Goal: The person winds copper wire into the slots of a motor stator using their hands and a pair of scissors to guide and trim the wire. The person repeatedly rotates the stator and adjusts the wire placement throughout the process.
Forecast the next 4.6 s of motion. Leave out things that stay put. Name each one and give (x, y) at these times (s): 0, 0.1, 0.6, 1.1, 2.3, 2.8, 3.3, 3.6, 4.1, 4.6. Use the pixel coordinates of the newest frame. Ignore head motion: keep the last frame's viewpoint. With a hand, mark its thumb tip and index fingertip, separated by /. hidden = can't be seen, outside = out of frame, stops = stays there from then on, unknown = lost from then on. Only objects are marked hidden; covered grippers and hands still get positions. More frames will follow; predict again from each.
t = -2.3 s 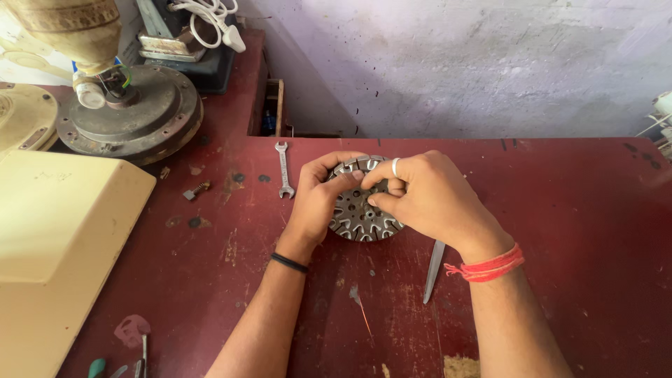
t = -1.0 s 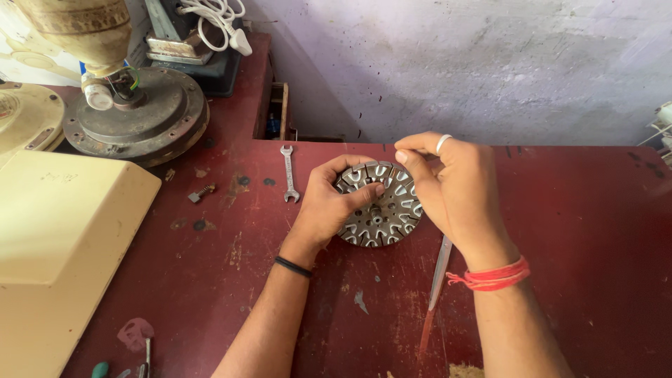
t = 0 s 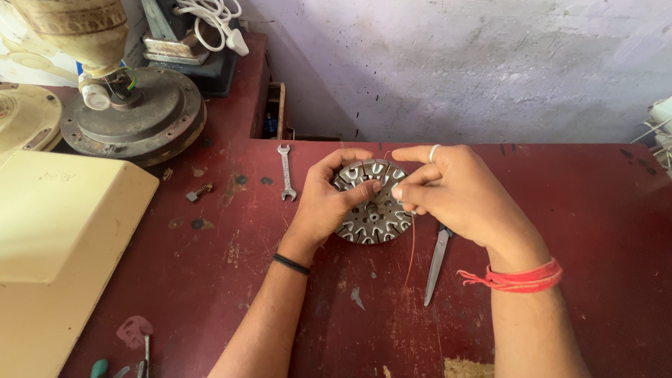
thin copper wire: (413, 247) (424, 246) (430, 246) (420, 252) (452, 277) (422, 366) (336, 358) (328, 328) (316, 283) (337, 271)
left hand: (379, 185)/(372, 159) (379, 188)/(371, 152) (379, 188)/(377, 147) (366, 181)/(371, 159) (350, 175)/(361, 172) (364, 167)/(370, 169) (369, 181)/(367, 173) (366, 183)/(363, 179) (369, 181)/(363, 179) (372, 181)/(366, 177)
right hand: (402, 192)/(394, 157) (400, 187)/(390, 152) (387, 172)/(381, 162) (378, 182)/(378, 178) (385, 212)/(387, 211) (321, 256)/(344, 270) (279, 251)/(290, 262) (263, 299)/(278, 302) (251, 326)/(271, 311) (361, 231)/(385, 232)

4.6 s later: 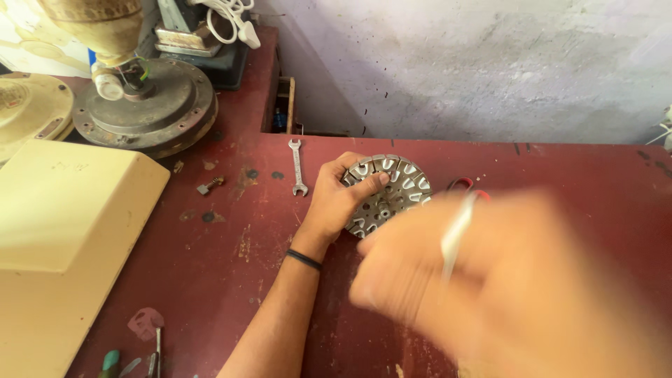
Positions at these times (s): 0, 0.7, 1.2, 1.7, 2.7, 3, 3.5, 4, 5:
scissors with red and black handles: (464, 189) (464, 189) (456, 195) (536, 97) (483, 127) (502, 140) (499, 164) (501, 152) (456, 133)
thin copper wire: (353, 265) (367, 256) (380, 258) (385, 252) (387, 254) (387, 255) (378, 257) (372, 258) (354, 287)
left hand: (386, 177)/(379, 173) (366, 174)/(374, 175) (379, 177)/(385, 179) (373, 173)/(387, 170) (379, 175)/(392, 170) (394, 180)/(393, 177) (391, 182)/(387, 168) (386, 180)/(375, 157) (361, 179)/(363, 172)
right hand: (380, 224)/(403, 226) (439, 215)/(462, 224) (448, 203)/(461, 195) (565, 88)/(533, 96) (427, 154)/(429, 152) (424, 166)/(429, 165) (421, 179)/(424, 173) (465, 155)/(473, 144) (421, 148)/(425, 140)

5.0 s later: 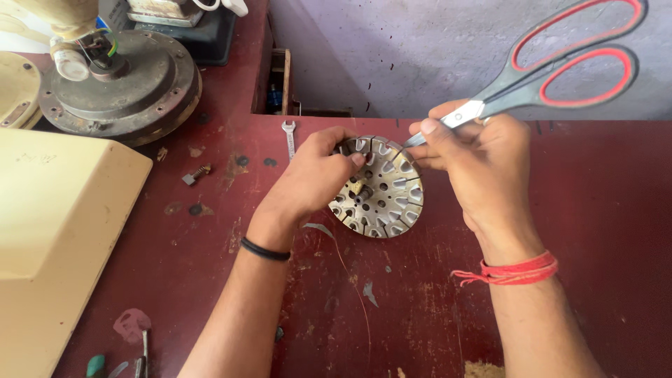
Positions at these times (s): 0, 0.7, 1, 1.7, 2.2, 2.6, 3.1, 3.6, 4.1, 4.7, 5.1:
round slotted metal motor stator: (376, 187) (326, 202) (324, 205) (324, 202) (328, 208) (333, 212) (332, 213) (324, 207) (326, 206) (332, 205) (356, 201)
scissors with red and black handles: (478, 108) (459, 122) (454, 127) (443, 136) (439, 119) (449, 111) (440, 116) (418, 139) (438, 118) (442, 124) (480, 136)
thin copper wire: (352, 278) (322, 289) (323, 292) (328, 291) (329, 294) (315, 294) (312, 296) (314, 291) (313, 290) (317, 289) (313, 259)
left hand: (360, 160)/(362, 152) (311, 162)/(338, 149) (312, 163)/(340, 152) (312, 156)/(337, 150) (319, 162)/(348, 157) (326, 171)/(359, 162) (325, 174)/(358, 164) (313, 158)/(341, 156) (318, 160)/(349, 154) (324, 162)/(350, 149) (336, 161)/(354, 151)
right hand: (428, 125)/(432, 115) (404, 138)/(414, 132) (396, 141)/(413, 123) (382, 149)/(391, 142) (385, 136)/(386, 132) (400, 128)/(403, 123) (389, 136)/(394, 133) (381, 149)/(387, 145) (386, 134)/(391, 136) (392, 140)/(398, 138) (457, 172)/(454, 175)

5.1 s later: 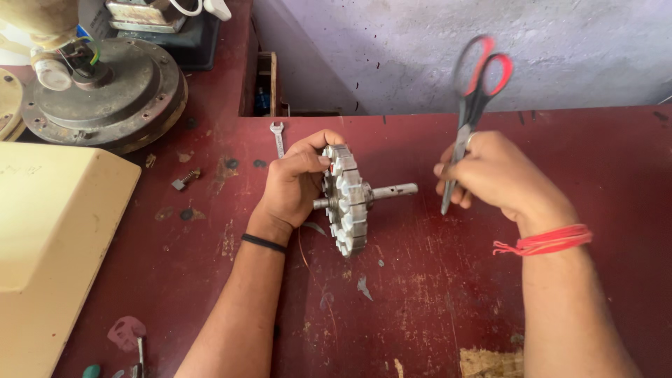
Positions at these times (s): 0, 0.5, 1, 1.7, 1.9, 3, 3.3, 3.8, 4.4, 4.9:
round slotted metal motor stator: (345, 201) (371, 192) (377, 194) (375, 186) stops
scissors with red and black handles: (464, 130) (446, 177) (442, 191) stops
thin copper wire: (306, 260) (348, 249) (360, 253) (361, 243) (358, 245) (396, 239) (428, 236) (420, 243) (411, 270) (410, 246)
left hand: (324, 161)/(341, 150) (356, 158)/(358, 150) (370, 163)/(365, 166) (374, 165)/(370, 151) (377, 161)/(364, 156) (365, 159)/(356, 155) (374, 166)/(356, 159) stops
right hand: (444, 167)/(441, 170) (446, 209)/(462, 213) (378, 169)/(376, 140) (385, 166)/(400, 140) (383, 167)/(404, 140) (389, 191)/(379, 181) (405, 151)/(401, 144) (383, 131)/(391, 129) (402, 183)/(411, 198) (407, 131)/(397, 128)

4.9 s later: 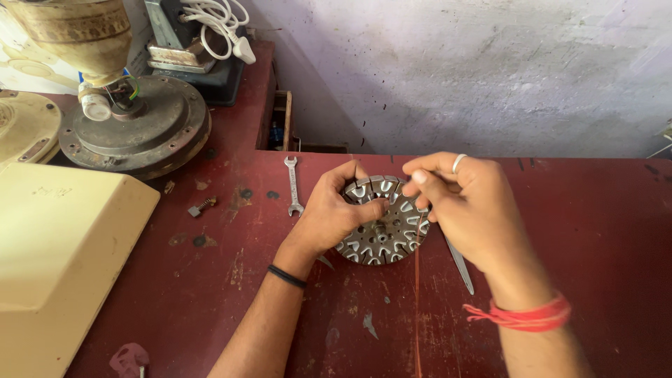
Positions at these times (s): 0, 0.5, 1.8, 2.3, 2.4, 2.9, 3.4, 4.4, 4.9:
thin copper wire: (417, 283) (428, 275) (422, 284) (421, 283) (413, 284) (421, 285) (414, 281) (398, 281) (396, 284)
left hand: (384, 207)/(369, 195) (392, 209)/(387, 167) (391, 210)/(397, 171) (386, 208)/(386, 175) (388, 206)/(381, 177) (384, 204)/(380, 184) (386, 204)/(384, 187) (373, 193)/(374, 196) (383, 202)/(371, 201)
right hand: (415, 175)/(406, 171) (419, 158)/(424, 171) (400, 197)/(392, 186) (392, 200)/(386, 195) (394, 209)/(389, 209) (392, 206)/(390, 211) (399, 193)/(396, 173) (392, 205)/(384, 196) (416, 201)/(421, 206)

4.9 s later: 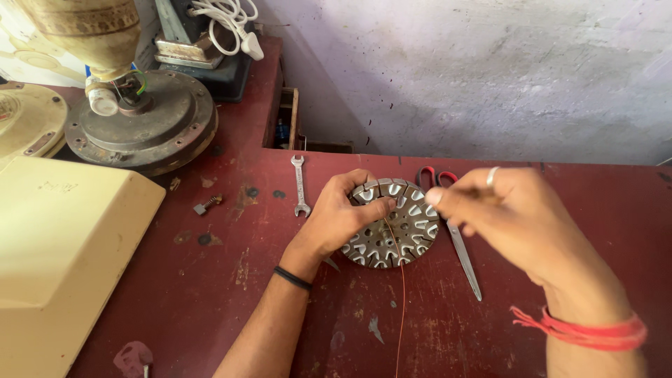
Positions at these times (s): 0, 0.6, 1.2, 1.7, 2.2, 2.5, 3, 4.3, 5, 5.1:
thin copper wire: (404, 289) (424, 336) (356, 272) (378, 301) (388, 327) (392, 339) hidden (383, 359) (363, 377) (370, 367)
left hand: (391, 205)/(379, 204) (391, 204)/(387, 196) (391, 204)/(382, 200) (396, 204)/(385, 205) (385, 195)/(389, 186) (391, 194)/(380, 147) (394, 204)/(385, 146) (397, 206)/(395, 170) (393, 206)/(391, 175) (391, 206)/(391, 175)
right hand: (427, 205)/(431, 210) (392, 289)/(395, 287) outside (344, 372)/(345, 368) (425, 185)/(419, 181) (399, 204)/(399, 167) (407, 202)/(412, 170) (410, 201)/(417, 179) (402, 203)/(410, 176) (400, 204)/(411, 179)

